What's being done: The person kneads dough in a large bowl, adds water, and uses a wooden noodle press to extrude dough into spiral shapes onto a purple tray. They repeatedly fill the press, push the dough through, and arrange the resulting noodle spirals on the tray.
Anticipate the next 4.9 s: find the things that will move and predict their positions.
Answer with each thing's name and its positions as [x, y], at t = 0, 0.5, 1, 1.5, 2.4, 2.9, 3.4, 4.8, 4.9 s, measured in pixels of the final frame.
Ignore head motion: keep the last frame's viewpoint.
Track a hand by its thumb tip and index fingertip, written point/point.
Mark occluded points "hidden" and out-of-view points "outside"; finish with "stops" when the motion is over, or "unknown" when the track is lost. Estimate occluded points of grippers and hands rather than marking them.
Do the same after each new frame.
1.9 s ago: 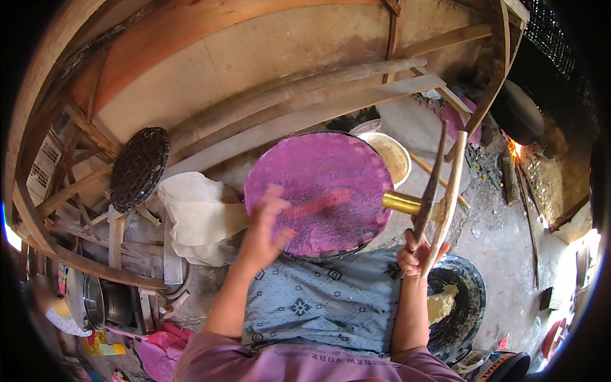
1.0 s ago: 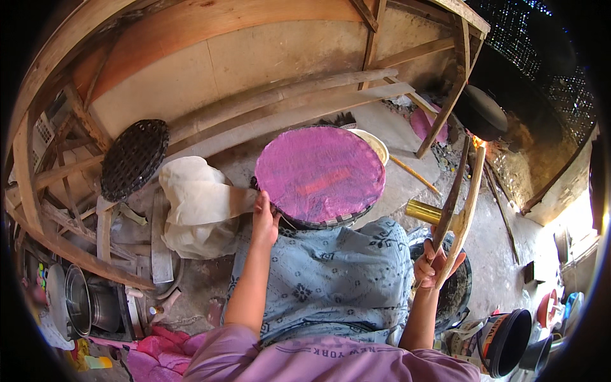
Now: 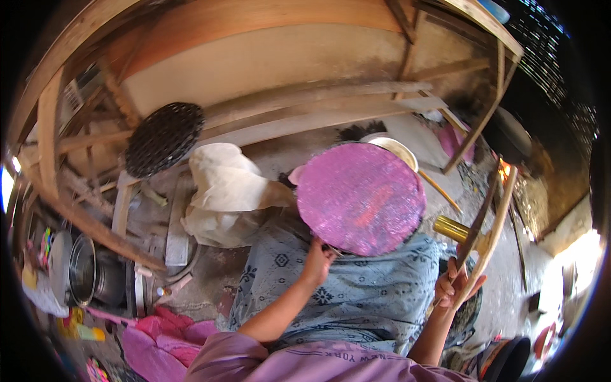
round purple tray: [360, 199] [363, 211] stops
wooden press half with brass cylinder: [473, 236] [470, 230] [467, 242] [351, 197] [328, 164] [339, 173] [345, 170] [479, 229] [479, 229]
pale wooden press plunger: [493, 240] [490, 231] [490, 243] [375, 179] [335, 146] [349, 156] [357, 152] [499, 227] [499, 227]
left hand: [319, 235]/[326, 232] [325, 268]/[325, 258] [358, 261]/[352, 233] [279, 96]/[320, 116] [257, 103]/[273, 116] [273, 109]/[304, 117] [332, 150]/[342, 173] [330, 188]/[331, 188] [331, 189]/[331, 189]
right hand: [486, 276]/[459, 245] [485, 268]/[455, 239] [490, 282]/[456, 255] [415, 198]/[381, 229] [356, 143]/[368, 186] [376, 159]/[375, 193] [386, 160]/[378, 189] [490, 254]/[456, 255] [490, 254]/[456, 255]

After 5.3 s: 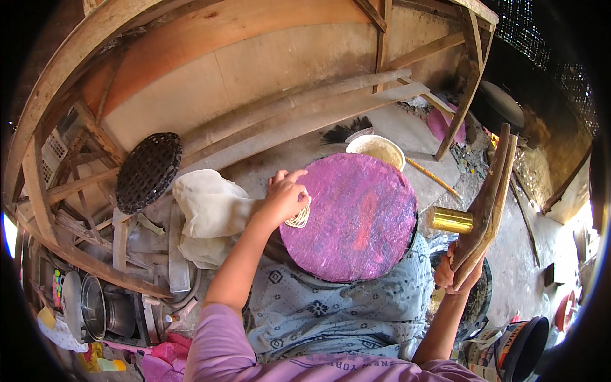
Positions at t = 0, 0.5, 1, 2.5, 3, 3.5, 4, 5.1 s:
wooden press half with brass cylinder: [473, 220] [457, 219] [315, 168] [326, 166] [326, 162] [341, 158] [387, 168] [316, 263]
pale wooden press plunger: [494, 215] [477, 208] [324, 150] [331, 149] [332, 147] [349, 142] [400, 155] [315, 245]
left hand: [309, 201]/[304, 200] [308, 187]/[306, 176] [246, 110]/[266, 115] [302, 138]/[317, 153] [319, 147]/[322, 164] [310, 173]/[307, 161] [255, 220]/[245, 204] [333, 265]/[335, 251]
right hand: [488, 246]/[451, 252] [481, 239]/[439, 251] [350, 147]/[354, 186] [354, 148]/[364, 180] [354, 146]/[363, 176] [375, 148]/[373, 174] [429, 171]/[416, 198] [362, 243]/[371, 244]

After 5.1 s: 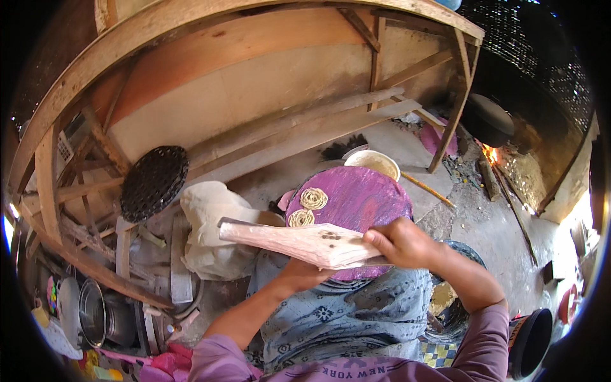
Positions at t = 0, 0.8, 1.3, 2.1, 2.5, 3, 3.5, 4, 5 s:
wooden press half with brass cylinder: [323, 262] [420, 234] [448, 206] [449, 184] [462, 191] [461, 230] [480, 246] [476, 229] [475, 219]
pale wooden press plunger: [323, 244] [502, 265] [463, 240] hidden hidden [450, 183] [459, 194] [451, 187] [463, 195]
dough-covered spatula: hidden [435, 317] [435, 317] [428, 315] [432, 299] [460, 296] [504, 259] [516, 258] [510, 265]
left hand: [338, 264]/[340, 251] [425, 248]/[426, 239] [463, 221]/[463, 204] [456, 197]/[460, 169] [466, 202]/[472, 183] [464, 226]/[470, 217] [480, 243]/[483, 233] [478, 235]/[482, 217] [480, 235]/[485, 220]
right hand: [365, 239]/[372, 243] [530, 212]/[530, 208] [468, 281]/[459, 277] [422, 325]/[421, 325] [432, 310]/[431, 309] [457, 308]/[451, 312] [500, 282]/[504, 270] [523, 292]/[524, 273] [515, 292]/[518, 278]

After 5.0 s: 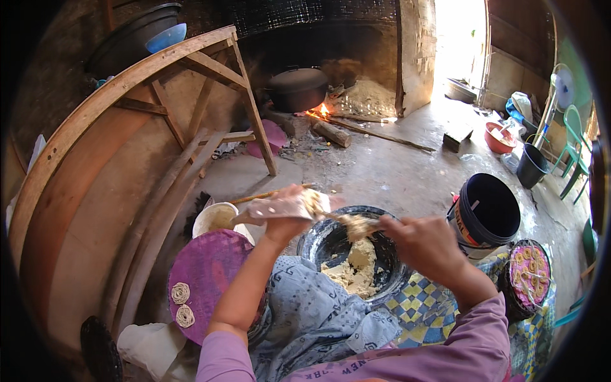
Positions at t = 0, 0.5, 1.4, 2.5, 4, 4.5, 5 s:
wooden press half with brass cylinder: [302, 205] [298, 183] [201, 211] [272, 324] [182, 315] [187, 316] [178, 305]
pale wooden press plunger: [272, 199] [274, 177] [288, 252] [237, 303] [169, 290] [174, 291] [167, 280]
dough-covered spatula: [355, 224] [336, 212] hidden [376, 311] hidden hidden hidden
left hand: [320, 211]/[311, 197] [311, 185]/[302, 178] [211, 209]/[211, 208] [258, 294]/[256, 268] [121, 306]/[119, 289] [124, 308]/[124, 293] [115, 296]/[118, 282]
right hand: [392, 233]/[384, 219] [367, 241]/[361, 220] [345, 247]/[311, 267] [244, 336]/[231, 287] [172, 288]/[210, 298] [181, 287]/[217, 300] [178, 273]/[206, 291]

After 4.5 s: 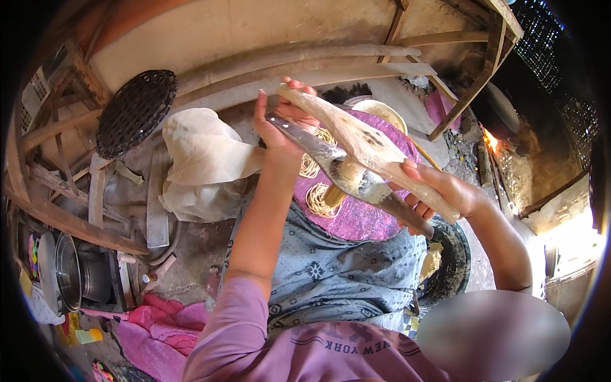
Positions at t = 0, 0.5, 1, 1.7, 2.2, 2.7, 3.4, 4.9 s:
wooden press half with brass cylinder: [347, 178] [341, 155] [357, 151] [357, 147] [367, 129] [365, 122] [353, 111] [375, 111]
pale wooden press plunger: [368, 145] [365, 127] [372, 123] [366, 128] [378, 107] [374, 103] [361, 94] [379, 96]
left hand: [255, 93]/[282, 81] [257, 73]/[283, 66] [273, 76]/[294, 69] [288, 79]/[304, 77] [298, 71]/[313, 65] [296, 63]/[311, 58] [288, 60]/[298, 57] [312, 64]/[323, 62]
right hand: [409, 159]/[389, 195] [402, 140]/[380, 175] [405, 132]/[396, 166] [395, 140]/[390, 174] [401, 115]/[404, 154] [405, 110]/[406, 147] [385, 97]/[389, 132] [401, 95]/[415, 131]

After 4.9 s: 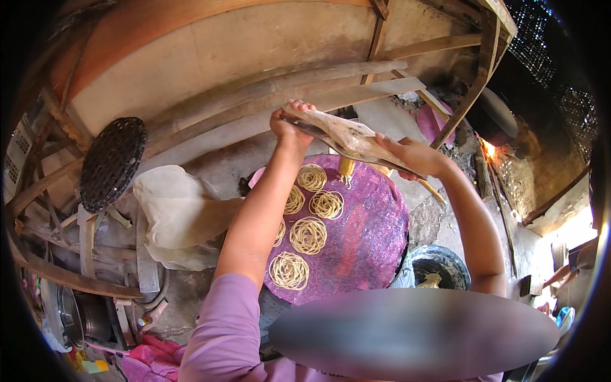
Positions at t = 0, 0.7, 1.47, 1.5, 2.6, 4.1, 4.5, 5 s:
wooden press half with brass cylinder: [348, 155] [355, 163] [323, 322] [321, 323] [430, 277] [475, 255] [484, 270] [481, 258]
pale wooden press plunger: [352, 137] [361, 145] [333, 305] [339, 311] [460, 305] [474, 207] [474, 215] [469, 207]
dough-covered spatula: hidden hidden [411, 335] [411, 335] [411, 335] [465, 314] [492, 287] [499, 301]
left hand: [275, 104]/[286, 100] [286, 108]/[290, 108] [361, 319]/[359, 312] [368, 326]/[365, 318] [439, 290]/[444, 273] [480, 250]/[486, 243] [486, 265]/[493, 258] [482, 260]/[489, 249]
right hand: [376, 136]/[397, 174] [388, 147]/[403, 179] [381, 320]/[389, 304] [387, 316]/[392, 305] [482, 315]/[476, 311] [473, 349]/[468, 333] [498, 313]/[507, 295] [507, 334]/[515, 315]

